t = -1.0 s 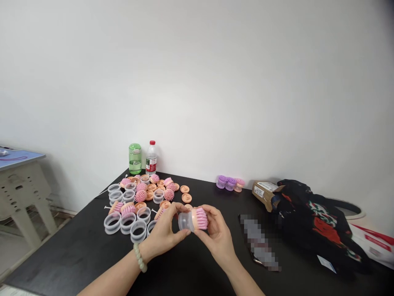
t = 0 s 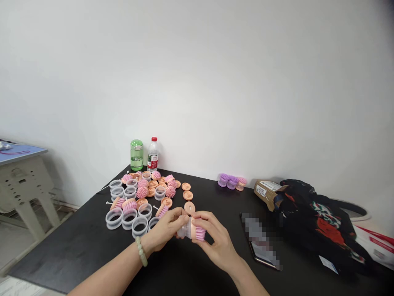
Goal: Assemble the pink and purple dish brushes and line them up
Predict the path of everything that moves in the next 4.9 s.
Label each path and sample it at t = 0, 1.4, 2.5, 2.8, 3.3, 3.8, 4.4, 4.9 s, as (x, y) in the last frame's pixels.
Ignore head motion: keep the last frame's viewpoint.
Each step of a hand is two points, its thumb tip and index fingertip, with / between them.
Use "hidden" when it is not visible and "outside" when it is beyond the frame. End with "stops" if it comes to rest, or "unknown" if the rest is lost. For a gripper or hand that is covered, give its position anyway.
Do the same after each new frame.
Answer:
pink brush head: (198, 231) (205, 221) (178, 195) (174, 205) (188, 200) (189, 207) (187, 209) (187, 211)
clear plastic brush body: (185, 229) (193, 222) (176, 210) (182, 215) (197, 206) (198, 211) (197, 212) (197, 215)
peach round cap: (190, 207) (190, 207) (190, 207) (201, 209) (214, 210) (205, 215) (204, 215) (203, 219)
left hand: (192, 214)/(187, 223) (198, 234)/(195, 218) (185, 207)/(181, 196) (186, 217)/(176, 195) (198, 205)/(192, 196) (202, 215)/(194, 202) (202, 217)/(191, 205) (204, 220)/(193, 211)
right hand: (196, 235)/(191, 225) (201, 216)/(197, 218) (188, 213)/(190, 198) (194, 216)/(195, 206) (217, 211)/(210, 204) (202, 221)/(204, 205) (199, 224)/(204, 208) (199, 226)/(202, 210)

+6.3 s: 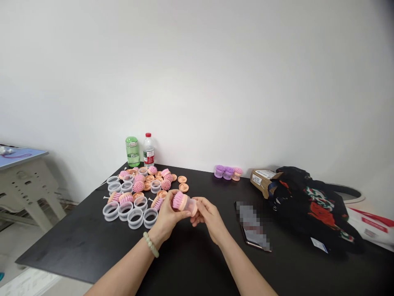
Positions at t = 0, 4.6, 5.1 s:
pink brush head: (180, 201) (211, 170) (211, 170)
clear plastic brush body: (190, 206) (211, 174) (211, 174)
peach round cap: (195, 208) (210, 177) (210, 177)
left hand: (193, 212)/(182, 194) (168, 271)/(163, 253) (169, 270)/(165, 251)
right hand: (196, 199)/(190, 202) (171, 243)/(172, 243) unknown

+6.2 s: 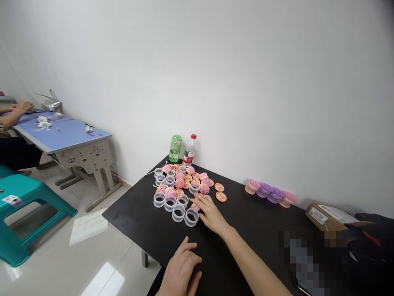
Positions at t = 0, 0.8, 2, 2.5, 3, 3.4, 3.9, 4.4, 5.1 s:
pink brush head: (196, 206) (241, 221) (249, 229) (244, 227) (241, 222) (240, 222) (238, 222) (239, 223) (241, 226)
clear plastic brush body: (191, 217) (215, 216) (229, 234) (225, 229) (223, 224) (222, 223) (221, 220) (222, 222) (225, 224)
left hand: (195, 270)/(203, 265) (209, 218)/(222, 210) (241, 245)/(238, 231) (237, 235)/(235, 223) (236, 234)/(232, 218) (238, 235)/(232, 218) (233, 232)/(230, 216) (229, 229)/(230, 217) (228, 227)/(234, 222)
right hand: (202, 212)/(191, 201) (244, 223)/(236, 209) (246, 244)/(242, 224) (237, 232)/(240, 221) (241, 233)/(245, 210) (243, 230)/(246, 210) (237, 228)/(240, 210) (239, 228)/(240, 215) (236, 228)/(236, 220)

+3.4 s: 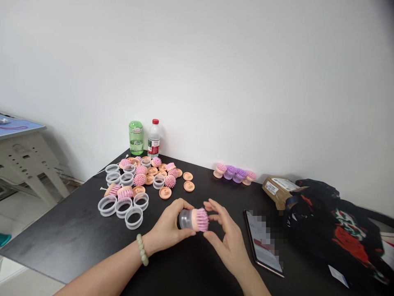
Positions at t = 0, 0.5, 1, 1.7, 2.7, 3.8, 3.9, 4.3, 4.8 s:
pink brush head: (199, 220) (199, 218) (199, 219) (201, 223) (170, 204) (183, 220) (182, 220) (183, 217) (183, 228)
clear plastic brush body: (185, 219) (185, 216) (186, 218) (189, 220) (185, 202) (195, 219) (194, 219) (192, 219) (189, 226)
peach round cap: (189, 186) (189, 186) (189, 186) (189, 186) (188, 187) (203, 221) (203, 221) (200, 223) (199, 232)
left hand: (199, 232)/(194, 213) (195, 229)/(192, 212) (191, 226)/(192, 213) (190, 224)/(195, 219) (185, 213)/(178, 196) (196, 239)/(191, 214) (196, 238)/(191, 214) (195, 231)/(191, 215) (193, 227)/(188, 226)
right hand: (203, 227)/(208, 202) (199, 223)/(202, 202) (201, 223)/(203, 207) (198, 224)/(198, 214) (188, 192)/(187, 188) (197, 233)/(202, 209) (197, 234)/(202, 212) (195, 237)/(200, 213) (198, 240)/(199, 223)

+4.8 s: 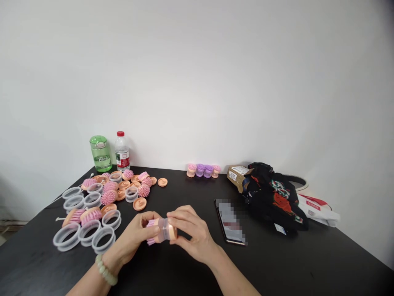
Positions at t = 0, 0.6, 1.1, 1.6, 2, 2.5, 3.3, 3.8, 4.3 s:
pink brush head: (153, 231) (151, 240) (150, 240) (156, 228) (154, 221) (152, 220) (152, 221) (153, 224) (159, 227)
clear plastic brush body: (163, 229) (160, 235) (160, 234) (166, 227) (166, 221) (164, 219) (165, 221) (164, 226) (171, 228)
peach round cap: (172, 231) (170, 236) (169, 236) (174, 226) (172, 220) (171, 219) (173, 221) (170, 227) (178, 228)
left hand: (163, 227)/(162, 230) (161, 221)/(161, 235) (161, 219)/(162, 233) (168, 236)/(166, 227) (167, 231)/(163, 215) (167, 227)/(164, 216) (165, 233)/(161, 216) (164, 231)/(161, 225) (172, 245)/(168, 220)
right hand: (169, 238)/(166, 221) (172, 238)/(163, 234) (173, 235)/(163, 230) (167, 231)/(175, 229) (167, 224)/(169, 213) (169, 230)/(168, 211) (169, 231)/(171, 211) (168, 234)/(167, 218) (173, 221)/(177, 228)

